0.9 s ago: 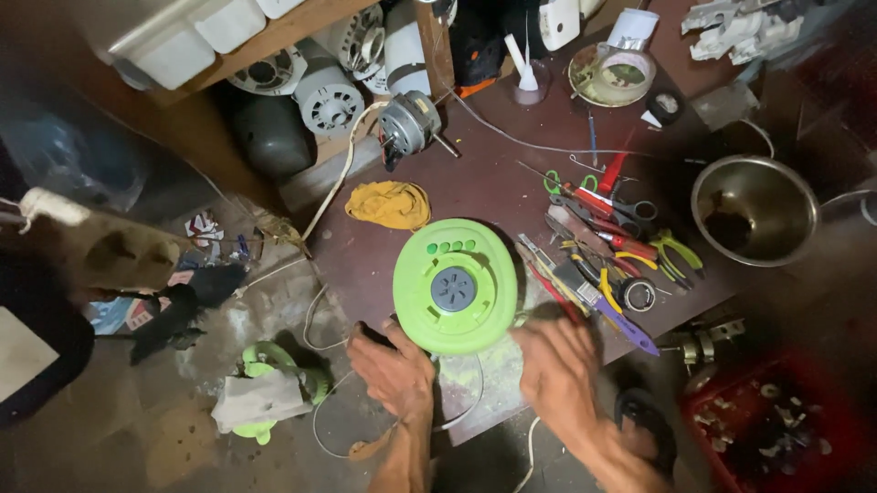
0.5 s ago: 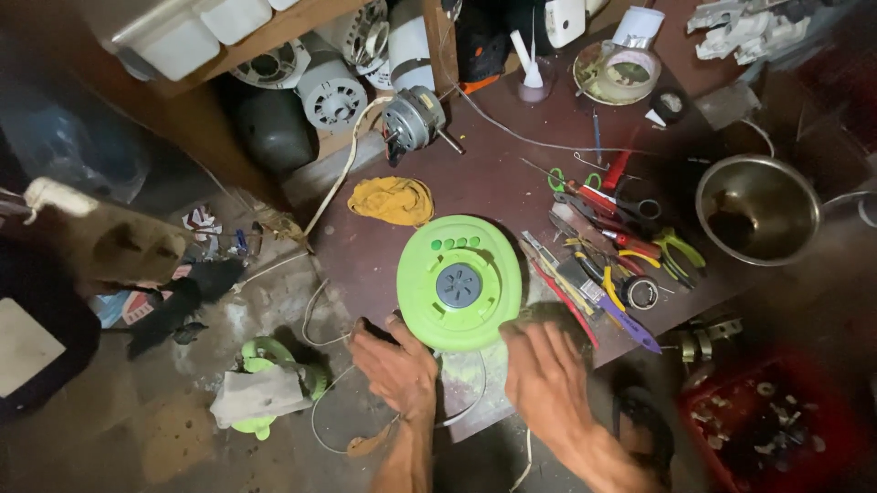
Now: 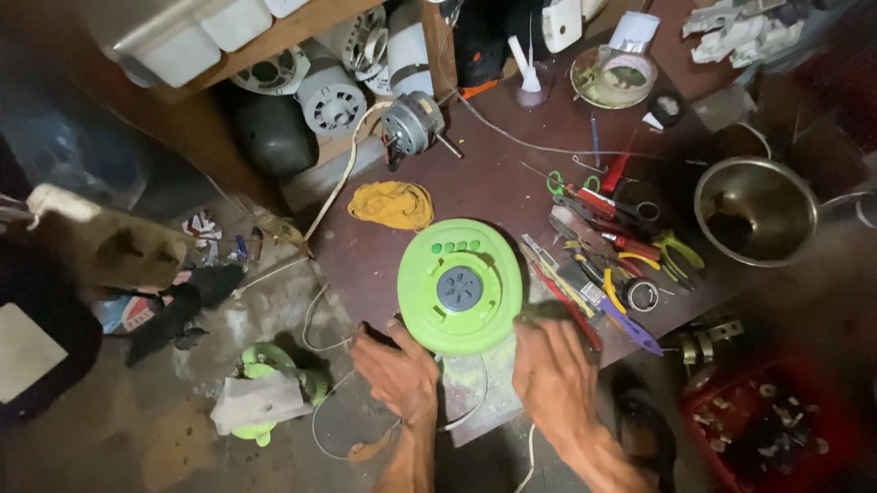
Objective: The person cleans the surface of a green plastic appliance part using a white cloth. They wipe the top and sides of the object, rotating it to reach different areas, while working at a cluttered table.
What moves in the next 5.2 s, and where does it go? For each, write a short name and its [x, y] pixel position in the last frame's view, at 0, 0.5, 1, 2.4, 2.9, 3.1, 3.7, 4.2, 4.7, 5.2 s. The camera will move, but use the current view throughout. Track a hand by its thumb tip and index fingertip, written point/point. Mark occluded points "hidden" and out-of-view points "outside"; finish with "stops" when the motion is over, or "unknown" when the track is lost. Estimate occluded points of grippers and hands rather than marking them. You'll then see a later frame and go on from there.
small white cloth: hidden hidden hidden hidden hidden hidden [516, 332] [537, 301] [544, 348] [528, 331]
left hand: [387, 322]/[362, 331] [389, 322]/[358, 331] [390, 321]/[366, 329] [389, 322]/[354, 336] [390, 321]/[362, 332] [389, 321]/[367, 326] [391, 320]/[361, 329] [389, 321]/[359, 332] [380, 323]/[369, 320] [391, 297]/[427, 289]
right hand: [525, 334]/[518, 323] [494, 363]/[493, 343] [494, 370]/[482, 353] [499, 353]/[497, 348] [486, 362]/[485, 356] [491, 361]/[487, 357] [522, 346]/[519, 330] [539, 315]/[541, 295] [542, 347]/[545, 327] [532, 334]/[538, 317]

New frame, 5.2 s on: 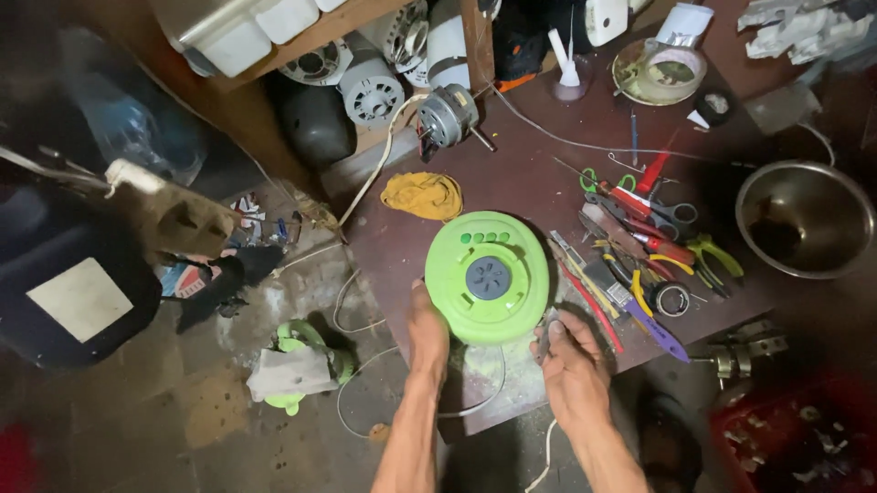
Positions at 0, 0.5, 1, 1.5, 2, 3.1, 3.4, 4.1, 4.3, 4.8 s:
green plastic blender base: [486, 277] [513, 290] [514, 296] [513, 296] [515, 297] [523, 294] [518, 295] [527, 295] [526, 295] [526, 302]
small white cloth: [547, 329] [589, 335] [554, 355] [549, 350] [545, 352] [545, 349] [553, 347] [554, 349] [545, 352] [562, 358]
left hand: [413, 285]/[449, 281] [482, 297]/[483, 291] [487, 303]/[476, 321] [490, 303]/[482, 301] [490, 307]/[480, 302] [499, 302]/[488, 298] [496, 303]/[483, 294] [507, 302]/[484, 290] stops
right hand: [551, 332]/[558, 316] [594, 330]/[599, 312] [568, 359]/[562, 356] [562, 353]/[558, 355] [558, 359]/[554, 354] [562, 353]/[556, 349] [570, 353]/[564, 351] [567, 357]/[564, 354] [558, 358]/[551, 357] [574, 365]/[570, 354]

